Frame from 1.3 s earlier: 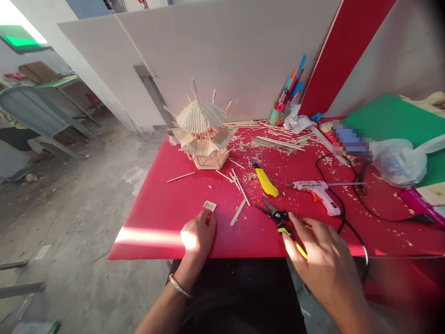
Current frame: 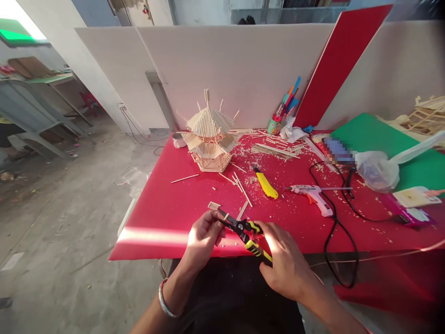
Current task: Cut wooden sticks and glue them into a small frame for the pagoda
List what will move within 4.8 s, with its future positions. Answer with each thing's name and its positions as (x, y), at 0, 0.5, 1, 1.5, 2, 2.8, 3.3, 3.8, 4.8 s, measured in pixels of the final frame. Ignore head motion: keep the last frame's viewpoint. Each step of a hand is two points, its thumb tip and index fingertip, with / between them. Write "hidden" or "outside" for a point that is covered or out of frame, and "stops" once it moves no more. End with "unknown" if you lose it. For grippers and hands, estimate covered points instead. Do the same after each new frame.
black and yellow snips: (248, 235) (252, 235) (252, 236) (255, 243) (254, 243) (269, 237) (254, 241) (252, 233) (256, 238)
short wooden stick: (224, 219) (229, 217) (230, 222) (234, 227) (234, 231) (227, 205) (230, 209) (234, 214) (237, 221)
left hand: (226, 219)/(223, 223) (230, 220)/(228, 222) (232, 227)/(231, 233) (234, 234)/(234, 237) (234, 240)/(228, 248) (223, 207)/(221, 206) (235, 214)/(232, 216) (236, 220)/(238, 222) (238, 225)/(236, 240)
right hand: (268, 258)/(256, 223) (265, 254)/(257, 225) (270, 261)/(256, 227) (272, 266)/(257, 231) (274, 263)/(260, 232) (283, 269)/(263, 229) (266, 271)/(248, 237) (265, 261)/(259, 224) (270, 265)/(259, 230)

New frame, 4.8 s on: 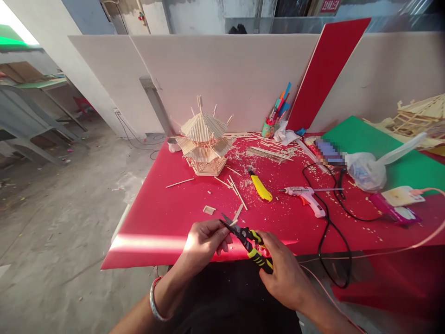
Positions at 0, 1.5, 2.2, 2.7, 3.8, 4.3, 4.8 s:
black and yellow snips: (251, 242) (273, 232) (242, 224) (241, 229) (241, 234) (266, 229) (284, 223)
short wooden stick: (231, 225) (218, 220) (220, 214) (219, 216) (221, 221) (219, 219) (214, 217)
left hand: (232, 230)/(230, 245) (221, 221)/(220, 223) (220, 212)/(222, 217) (221, 213)/(219, 225) (223, 217)/(220, 225) (222, 220)/(221, 225) (214, 219)/(212, 226)
right hand: (266, 268)/(254, 233) (286, 253)/(273, 239) (260, 244)/(247, 214) (257, 249)/(244, 221) (254, 253)/(246, 222) (272, 242)/(269, 222) (252, 226)/(247, 219)

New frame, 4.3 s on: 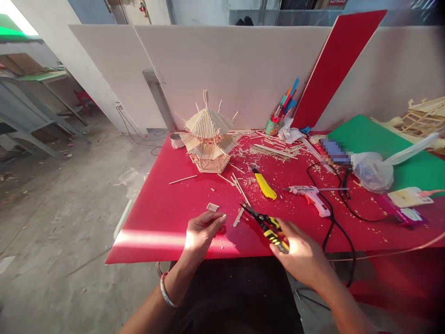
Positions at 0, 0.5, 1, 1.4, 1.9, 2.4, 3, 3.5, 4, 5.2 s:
black and yellow snips: (270, 227) (288, 221) (288, 221) (288, 221) (288, 221) (288, 221) (288, 221) (288, 221) (288, 221) (253, 238)
short wooden stick: (223, 216) (217, 214) (218, 213) (218, 211) (218, 212) (218, 212) (219, 211) (219, 211) (221, 220) (230, 225)
left hand: (227, 217)/(225, 222) (217, 216)/(216, 223) (215, 215)/(218, 219) (215, 215)/(218, 219) (214, 215)/(217, 219) (213, 214)/(217, 219) (216, 213)/(218, 218) (217, 215)/(219, 218) (218, 222)/(218, 226) (236, 228)/(231, 231)
right hand: (276, 241)/(273, 220) (256, 224)/(251, 217) (224, 218)/(220, 217) (224, 216)/(220, 214) (223, 216)/(220, 213) (224, 216)/(220, 212) (225, 215)/(221, 215) (225, 216)/(222, 216) (226, 218)/(224, 222) (271, 258)/(260, 226)

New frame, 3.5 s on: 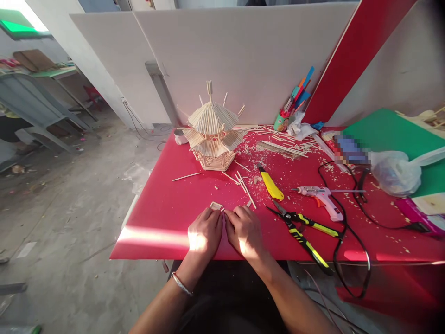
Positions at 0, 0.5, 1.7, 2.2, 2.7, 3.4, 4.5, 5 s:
black and yellow snips: (295, 224) (295, 224) (257, 240) (256, 243) (258, 245) (257, 253) (259, 249) (259, 250)
short wooden stick: (222, 211) (224, 220) (232, 227) (230, 233) (226, 236) (229, 237) (231, 228) (231, 228)
left hand: (220, 215)/(222, 217) (220, 222)/(220, 226) (239, 231)/(234, 234) (231, 237)/(232, 239) (228, 243)/(234, 242) (239, 249)/(235, 249) (241, 245)/(235, 245) (243, 247)/(237, 244)
right hand: (228, 216)/(224, 216) (229, 218)/(227, 222) (276, 262)/(265, 229) (273, 266)/(261, 229) (273, 267)/(260, 228) (276, 279)/(259, 238) (275, 276)/(259, 240) (275, 275)/(259, 241)

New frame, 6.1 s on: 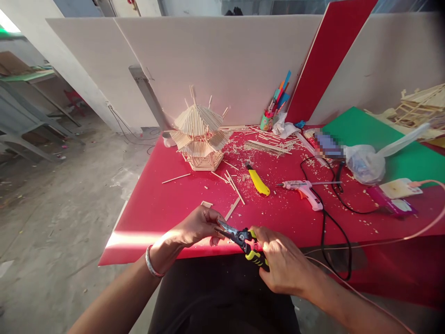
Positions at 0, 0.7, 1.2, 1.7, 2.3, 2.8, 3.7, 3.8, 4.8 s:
black and yellow snips: (250, 243) (257, 230) (245, 232) (242, 233) (244, 234) (245, 235) (291, 224) stops
short wooden stick: (222, 225) (225, 218) (219, 217) (217, 218) (218, 220) (220, 221) (209, 213) (211, 214) (211, 209)
left hand: (232, 237)/(228, 236) (224, 219)/(224, 220) (222, 220)/(218, 214) (221, 223)/(217, 218) (223, 226)/(220, 223) (223, 225)/(221, 223) (207, 215)/(211, 217) stops
right hand: (266, 266)/(250, 230) (271, 252)/(258, 221) (260, 254)/(251, 222) (255, 256)/(246, 224) (257, 256)/(246, 225) (258, 257)/(246, 229) (306, 238)/(293, 212) (290, 232)/(281, 210) (218, 219)/(213, 212)

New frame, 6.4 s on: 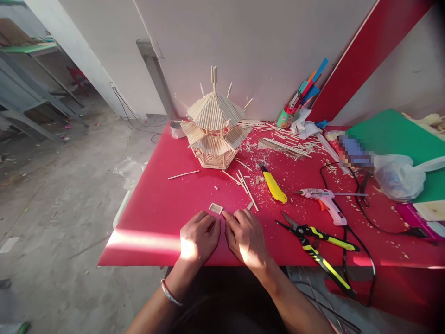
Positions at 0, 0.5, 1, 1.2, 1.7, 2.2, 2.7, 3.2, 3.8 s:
black and yellow snips: (306, 238) (306, 238) (306, 238) (306, 238) (306, 238) (307, 234) (309, 239) (257, 239) (254, 242)
short wooden stick: (220, 214) (221, 213) (224, 212) (225, 212) (248, 217) (242, 220) (236, 224) (232, 227) (232, 231)
left hand: (217, 218)/(216, 229) (212, 215)/(216, 217) (213, 215)/(217, 215) (223, 217)/(224, 214) (249, 224)/(246, 229) (245, 221)/(240, 226) (243, 227)/(232, 228) (237, 230)/(231, 233) (232, 234)/(238, 242)
right hand: (229, 222)/(223, 213) (229, 223)/(221, 214) (230, 214)/(231, 219) (231, 213)/(226, 214) (256, 216)/(246, 221) (295, 230)/(298, 217) (340, 262)/(327, 229) (278, 266)/(269, 229) (272, 271)/(262, 230)

